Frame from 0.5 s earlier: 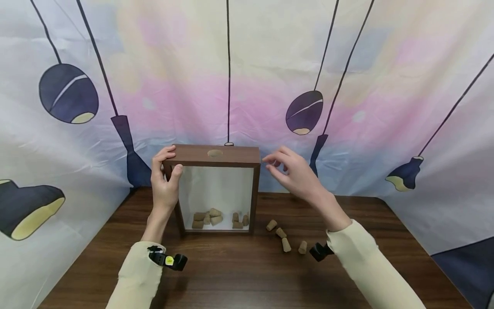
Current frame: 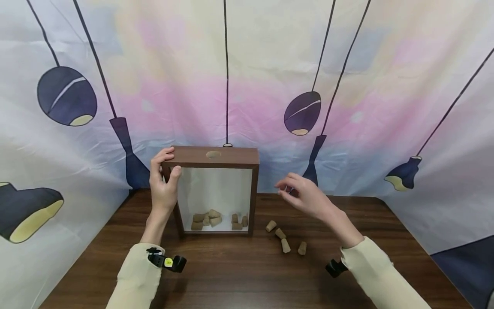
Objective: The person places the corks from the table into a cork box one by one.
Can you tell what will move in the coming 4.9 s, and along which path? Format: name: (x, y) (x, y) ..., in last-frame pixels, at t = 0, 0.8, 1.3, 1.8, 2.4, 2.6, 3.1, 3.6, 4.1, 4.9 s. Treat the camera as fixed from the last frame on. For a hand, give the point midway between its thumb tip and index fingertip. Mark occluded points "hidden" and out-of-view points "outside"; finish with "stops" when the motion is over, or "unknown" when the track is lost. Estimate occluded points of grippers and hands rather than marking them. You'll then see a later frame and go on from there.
brown cork: (302, 248) (302, 248) (302, 248) (300, 247) (296, 235) (292, 230) (287, 218) (282, 202) (272, 179) (242, 157)
right hand: (272, 191) (286, 230) (293, 247) (294, 250) (288, 237) (285, 232) (282, 219) (277, 204) (267, 183) (236, 159)

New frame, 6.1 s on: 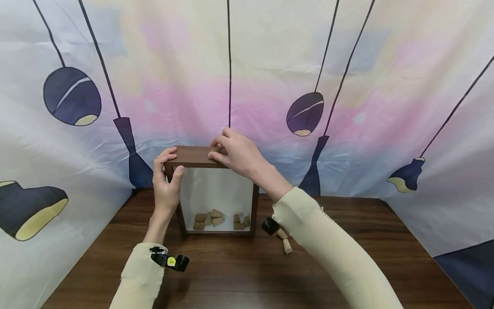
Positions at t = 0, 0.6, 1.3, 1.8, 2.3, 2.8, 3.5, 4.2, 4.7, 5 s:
brown cork: (217, 151) (245, 212) stops
pale cork: (287, 246) (287, 246) (287, 246) (287, 246) (287, 246) (286, 247) (287, 244) (283, 225) (279, 203) (275, 188)
right hand: (204, 153) (225, 154) (261, 178) (269, 209) (277, 236) (279, 247) (279, 245) (276, 226) (272, 205) (270, 191)

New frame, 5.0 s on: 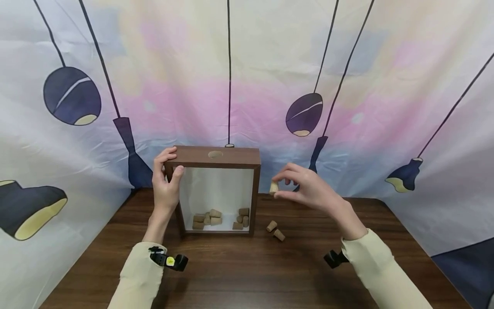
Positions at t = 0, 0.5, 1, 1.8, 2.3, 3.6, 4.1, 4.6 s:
pale cork: (274, 188) (267, 169) (249, 156) (217, 153) (214, 153) (225, 217) stops
right hand: (269, 190) (262, 173) (244, 158) (211, 154) (209, 154) (266, 187) (268, 210) (272, 228)

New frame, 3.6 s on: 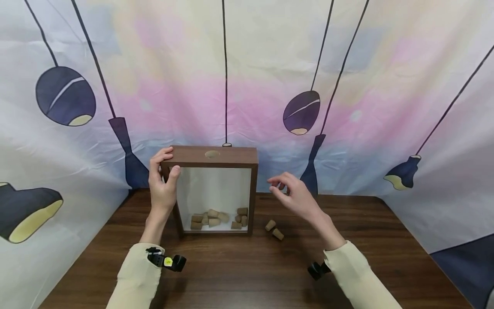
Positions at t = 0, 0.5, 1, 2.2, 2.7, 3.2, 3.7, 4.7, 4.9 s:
brown cork: (278, 234) (278, 234) (278, 234) (274, 223) (273, 199) (267, 173) (248, 151) (212, 148) (213, 147)
right hand: (263, 186) (266, 209) (270, 227) (268, 224) (267, 202) (263, 175) (243, 154) (207, 151) (207, 150)

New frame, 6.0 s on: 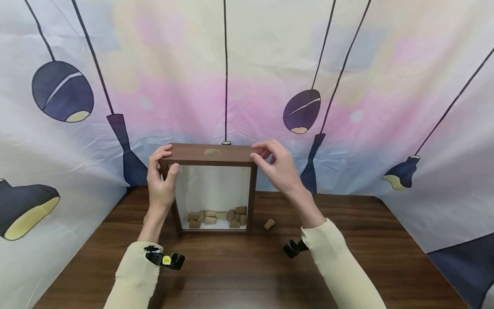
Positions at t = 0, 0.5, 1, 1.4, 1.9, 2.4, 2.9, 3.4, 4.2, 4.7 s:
brown cork: (269, 224) (269, 224) (269, 224) (269, 224) (269, 223) (267, 225) (269, 219) (270, 196) (273, 163) (260, 151)
right hand: (245, 152) (258, 180) (260, 202) (259, 212) (262, 222) (262, 225) (262, 220) (266, 198) (267, 165) (255, 153)

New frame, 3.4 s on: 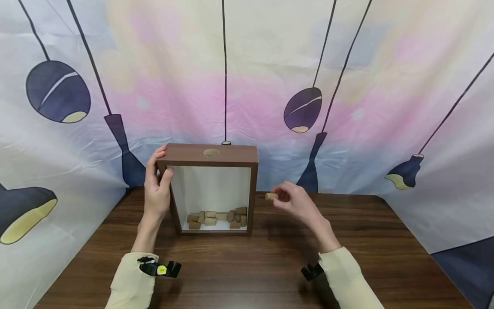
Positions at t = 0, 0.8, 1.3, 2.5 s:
brown cork: (271, 197) (273, 164) (260, 152) (213, 152)
right hand: (267, 199) (267, 166) (255, 153) (209, 149)

